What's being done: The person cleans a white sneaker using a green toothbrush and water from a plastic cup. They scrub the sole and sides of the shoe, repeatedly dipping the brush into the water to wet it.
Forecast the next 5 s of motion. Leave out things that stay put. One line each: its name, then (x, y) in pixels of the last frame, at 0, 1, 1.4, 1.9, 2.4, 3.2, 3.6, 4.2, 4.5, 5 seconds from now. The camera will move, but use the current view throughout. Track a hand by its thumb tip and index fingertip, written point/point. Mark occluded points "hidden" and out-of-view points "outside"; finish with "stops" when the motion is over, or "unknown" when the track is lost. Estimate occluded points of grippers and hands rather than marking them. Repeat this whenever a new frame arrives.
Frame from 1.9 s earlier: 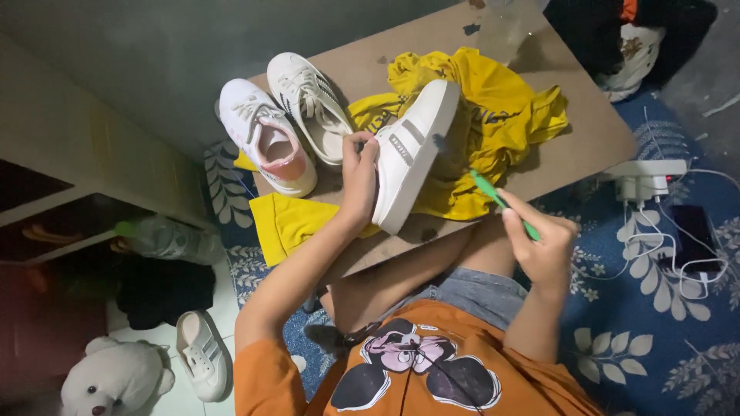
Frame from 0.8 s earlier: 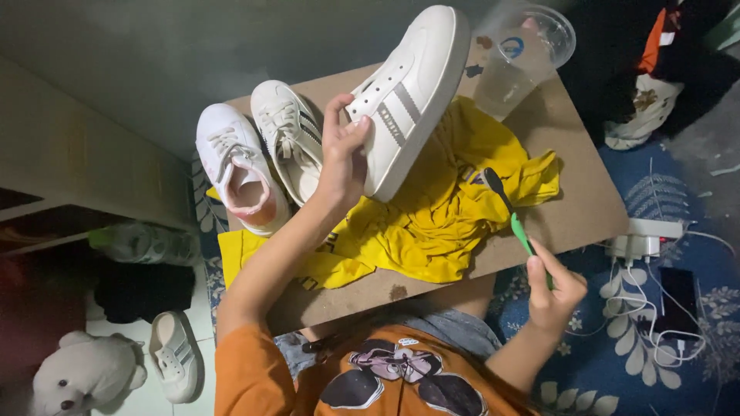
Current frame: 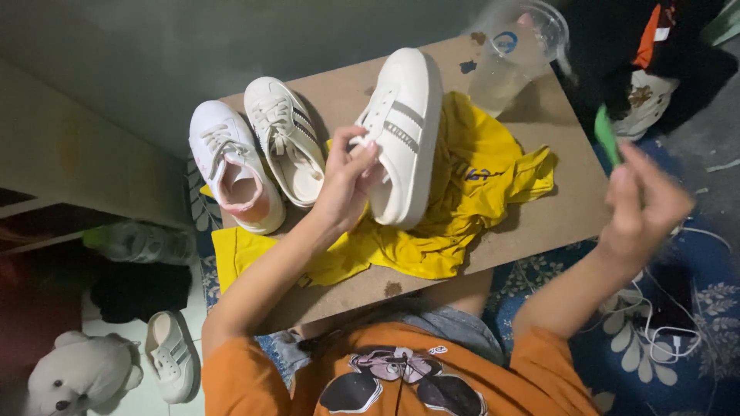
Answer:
white laceless sneaker with silver stripes: (401, 136) (396, 176) (396, 173) (400, 170) (401, 170) (400, 171) (397, 173) stops
green and black toothbrush: (605, 129) (607, 39) (601, 29) (574, 32) (556, 39) (553, 40) (554, 39) (547, 50) stops
left hand: (371, 150)/(363, 133) (371, 189)/(361, 176) (373, 191)/(370, 179) (378, 191)/(381, 182) (380, 191)/(381, 174) (379, 190)/(383, 177) (376, 192)/(381, 180) stops
right hand: (615, 170)/(626, 139) (639, 38)/(639, 33) (622, 24)/outside (590, 14)/(607, 0) (576, 19)/(592, 6) (567, 18)/(589, 5) (562, 12)/(584, 22) (551, 14)/(582, 26) (555, 9)/(577, 19) (578, 22)/(587, 31)

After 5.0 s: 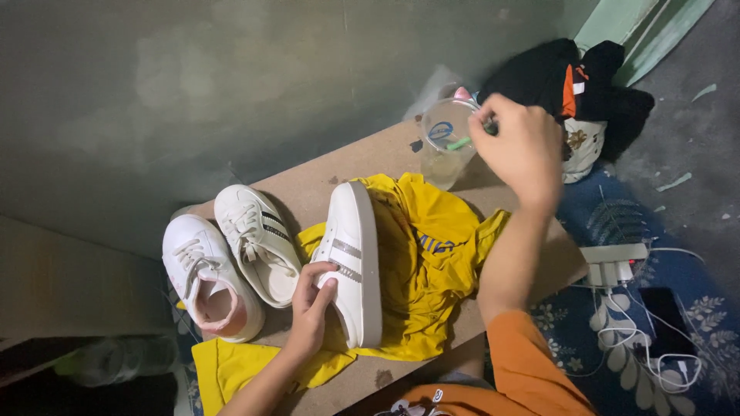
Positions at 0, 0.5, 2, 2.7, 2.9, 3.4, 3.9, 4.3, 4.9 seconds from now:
green and black toothbrush: (461, 142) (492, 159) (459, 227) (430, 270) (426, 263) (419, 255) (420, 283) (419, 256) (421, 251)
left hand: (332, 285)/(336, 271) (337, 282)/(340, 269) (346, 276)/(348, 264) (333, 270)/(334, 261) (330, 271)/(331, 262) (329, 271)/(331, 260) (327, 269)/(322, 246) (328, 267)/(323, 237) (328, 264)/(324, 235)
right hand: (477, 121)/(487, 126) (514, 179)/(519, 168) (478, 240)/(476, 238) (453, 264)/(446, 261) (451, 263)/(445, 260) (447, 258)/(444, 254) (446, 269)/(443, 266) (448, 258)/(445, 254) (450, 253)/(445, 248)

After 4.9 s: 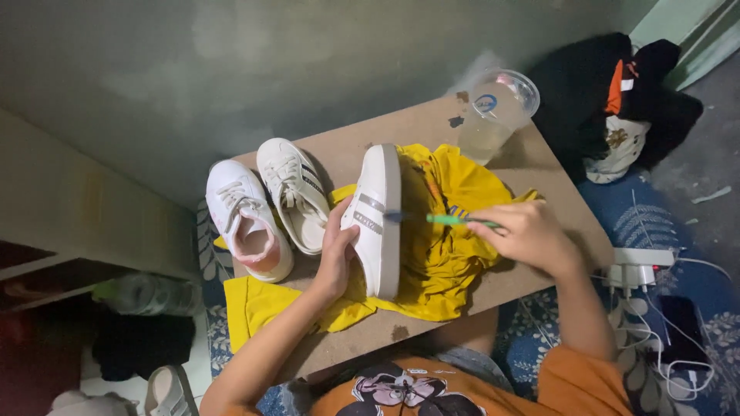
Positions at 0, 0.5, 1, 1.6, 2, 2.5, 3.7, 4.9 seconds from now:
white laceless sneaker with silver stripes: (375, 220) (373, 218) (376, 222) (377, 217) (380, 218) (378, 216) (430, 222) (437, 219)
green and black toothbrush: (446, 220) (446, 237) (448, 242) (448, 251) (455, 230) (463, 233) (614, 269) (613, 348)
left hand: (353, 225)/(350, 197) (352, 225)/(340, 197) (355, 226)/(350, 200) (356, 224)/(352, 198) (356, 225)/(352, 200) (360, 226)/(352, 198) (392, 261)/(416, 250) (392, 242)/(417, 244)
right hand: (476, 224)/(471, 218) (477, 234)/(467, 228) (477, 238)/(468, 232) (474, 244)/(468, 242) (482, 240)/(477, 234) (487, 238)/(501, 249) (621, 303)/(618, 304) (618, 385)/(633, 379)

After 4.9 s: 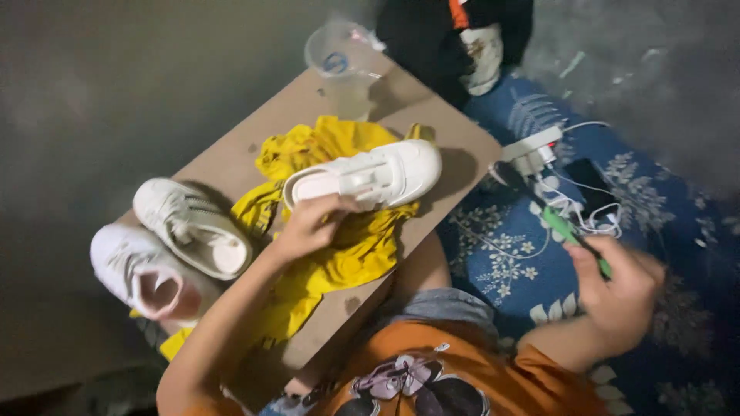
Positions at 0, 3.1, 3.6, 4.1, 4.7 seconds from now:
white laceless sneaker with silver stripes: (365, 179) hidden hidden hidden (363, 222)
green and black toothbrush: (555, 221) (663, 256) (622, 220) (598, 124) (423, 26)
right hand: (570, 248)/(579, 238) (683, 281)/(667, 307) (643, 246)/(636, 265) (611, 169)/(622, 143) outside

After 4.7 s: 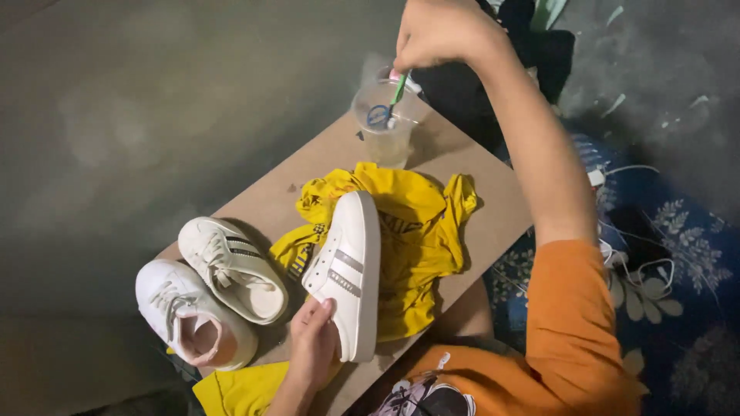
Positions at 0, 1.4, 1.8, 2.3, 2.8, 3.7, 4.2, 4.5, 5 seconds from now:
white laceless sneaker with silver stripes: (348, 274) (318, 275) (342, 269) (352, 264) (357, 258) (376, 265) (361, 255) (356, 257) (352, 258)
green and black toothbrush: (399, 90) (402, 104) (420, 111) (437, 114) (433, 117) (444, 102) (445, 104) (445, 104) (430, 167)
left hand: (329, 306)/(343, 291) (311, 320)/(319, 296) (335, 309)/(341, 287) (345, 302)/(350, 277) (352, 299)/(357, 275) (356, 298)/(366, 278) (349, 291)/(358, 267) (343, 293)/(353, 267) (331, 288)/(345, 269)
right hand: (408, 68)/(420, 57) (418, 102)/(422, 93) (453, 120)/(447, 107) (472, 132)/(466, 114) (473, 136)/(464, 117) (478, 123)/(476, 110) (477, 124)/(472, 104) (476, 124)/(472, 99) (461, 174)/(451, 161)

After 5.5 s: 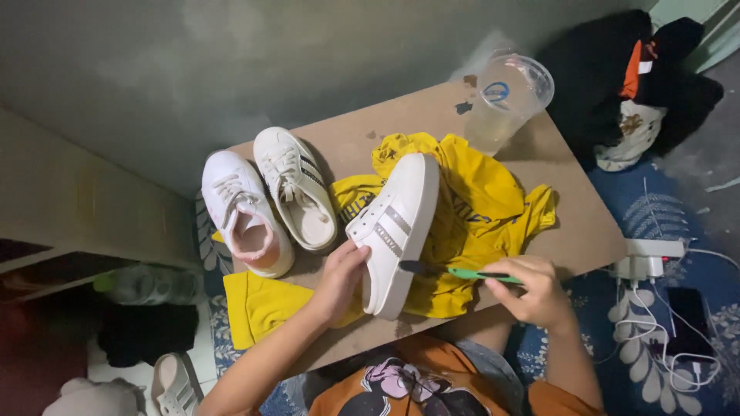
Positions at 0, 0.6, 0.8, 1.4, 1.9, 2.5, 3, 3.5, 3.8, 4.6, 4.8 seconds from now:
white laceless sneaker with silver stripes: (395, 232) (393, 227) (394, 227) (388, 227) (385, 224) (382, 226) (381, 227) (382, 226) (384, 225) (383, 225) (389, 221)
green and black toothbrush: (462, 273) (474, 239) (458, 279) (469, 241) (461, 235) (451, 254) (446, 261) (447, 270) (455, 252) (453, 247) (457, 245)
left hand: (368, 247)/(380, 237) (364, 240)/(375, 231) (363, 240)/(375, 233) (357, 237)/(370, 232) (352, 236)/(365, 225) (350, 236)/(363, 223) (350, 237)/(363, 225) (353, 236)/(370, 226) (353, 237)/(366, 228) (351, 206)/(372, 206) (363, 197)/(383, 201)
right hand: (488, 275)/(482, 271) (495, 253)/(491, 249) (486, 277)/(479, 271) (492, 252)/(484, 245) (488, 247)/(478, 240) (475, 267)/(468, 258) (474, 265)/(469, 259) (475, 270)/(469, 263) (480, 263)/(475, 254) (477, 257)/(475, 252) (482, 254)/(480, 251)

